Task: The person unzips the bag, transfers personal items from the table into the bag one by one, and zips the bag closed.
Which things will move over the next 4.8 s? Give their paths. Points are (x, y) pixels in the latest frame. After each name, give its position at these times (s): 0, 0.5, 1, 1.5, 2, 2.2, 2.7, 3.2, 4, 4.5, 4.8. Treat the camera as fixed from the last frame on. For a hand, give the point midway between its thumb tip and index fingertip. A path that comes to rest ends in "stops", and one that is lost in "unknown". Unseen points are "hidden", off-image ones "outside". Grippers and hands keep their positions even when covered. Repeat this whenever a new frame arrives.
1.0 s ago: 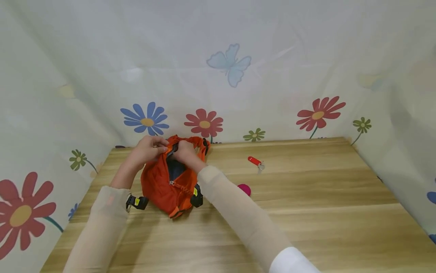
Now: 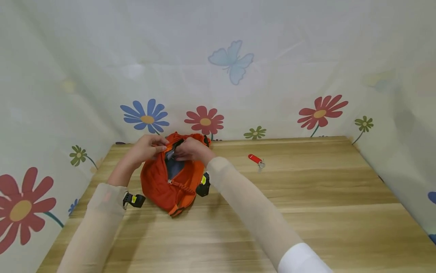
right hand: (170, 154) (184, 148) (233, 162) (254, 163) (256, 175) (256, 177) (245, 185) (239, 189) (235, 192) stops

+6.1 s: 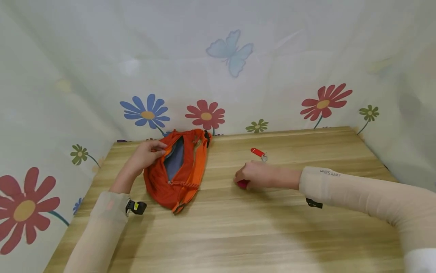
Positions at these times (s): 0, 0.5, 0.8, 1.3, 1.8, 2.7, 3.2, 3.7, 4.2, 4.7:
round magenta case: (243, 183) (243, 177) (243, 172) (242, 163) (242, 159) (230, 155) (231, 155) (222, 162) (207, 160) (198, 159)
right hand: (236, 183) (236, 176) (236, 174) (233, 166) (233, 162) (222, 158) (221, 159) (213, 165) (201, 164) (191, 163)

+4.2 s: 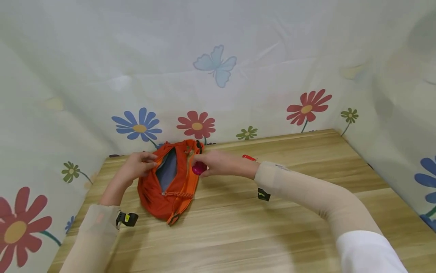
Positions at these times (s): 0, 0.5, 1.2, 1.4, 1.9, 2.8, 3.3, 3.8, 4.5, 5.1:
round magenta case: (200, 168) (191, 167) (179, 158) (176, 157) (172, 158) (169, 161) hidden hidden hidden hidden
right hand: (194, 172) (184, 171) (174, 161) (171, 159) (168, 157) (166, 159) (162, 162) (157, 173) (199, 157) (238, 156)

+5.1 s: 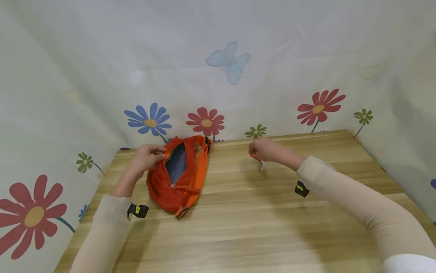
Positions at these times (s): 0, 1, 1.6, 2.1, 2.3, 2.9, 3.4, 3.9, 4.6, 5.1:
key with red tag: (259, 159) (258, 158) (258, 158) (259, 158) (260, 159) (263, 157) (260, 156) (257, 145) (251, 142) (242, 142)
right hand: (246, 154) (254, 156) (254, 158) (257, 159) (257, 159) (259, 158) (257, 156) (253, 146) (247, 144) (238, 143)

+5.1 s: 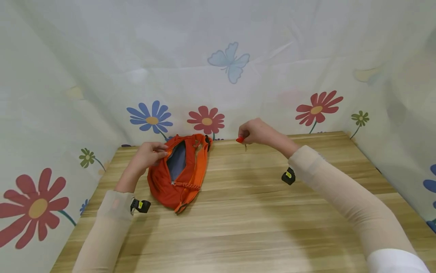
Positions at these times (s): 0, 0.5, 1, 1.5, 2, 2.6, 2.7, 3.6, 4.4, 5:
key with red tag: (242, 141) (225, 144) (213, 144) (199, 143) (183, 144) (175, 151) (175, 153) hidden hidden hidden
left hand: (165, 151) (166, 151) (166, 151) (166, 151) (166, 150) (165, 148) (164, 147) (165, 148) (163, 153) (163, 172)
right hand: (238, 141) (222, 144) (211, 146) (197, 145) (182, 145) (174, 152) (172, 153) (172, 158) (182, 161) (202, 189)

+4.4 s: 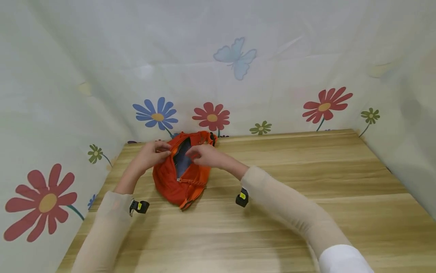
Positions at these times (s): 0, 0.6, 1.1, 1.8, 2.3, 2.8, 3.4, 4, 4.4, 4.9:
left hand: (168, 150) (168, 169) (173, 176) (179, 178) (176, 175) (176, 177) (175, 176) (176, 180) (176, 180) (183, 171)
right hand: (187, 158) (207, 186) (206, 186) (190, 185) (189, 183) (189, 170) (190, 166) (189, 170) (198, 157) (198, 157)

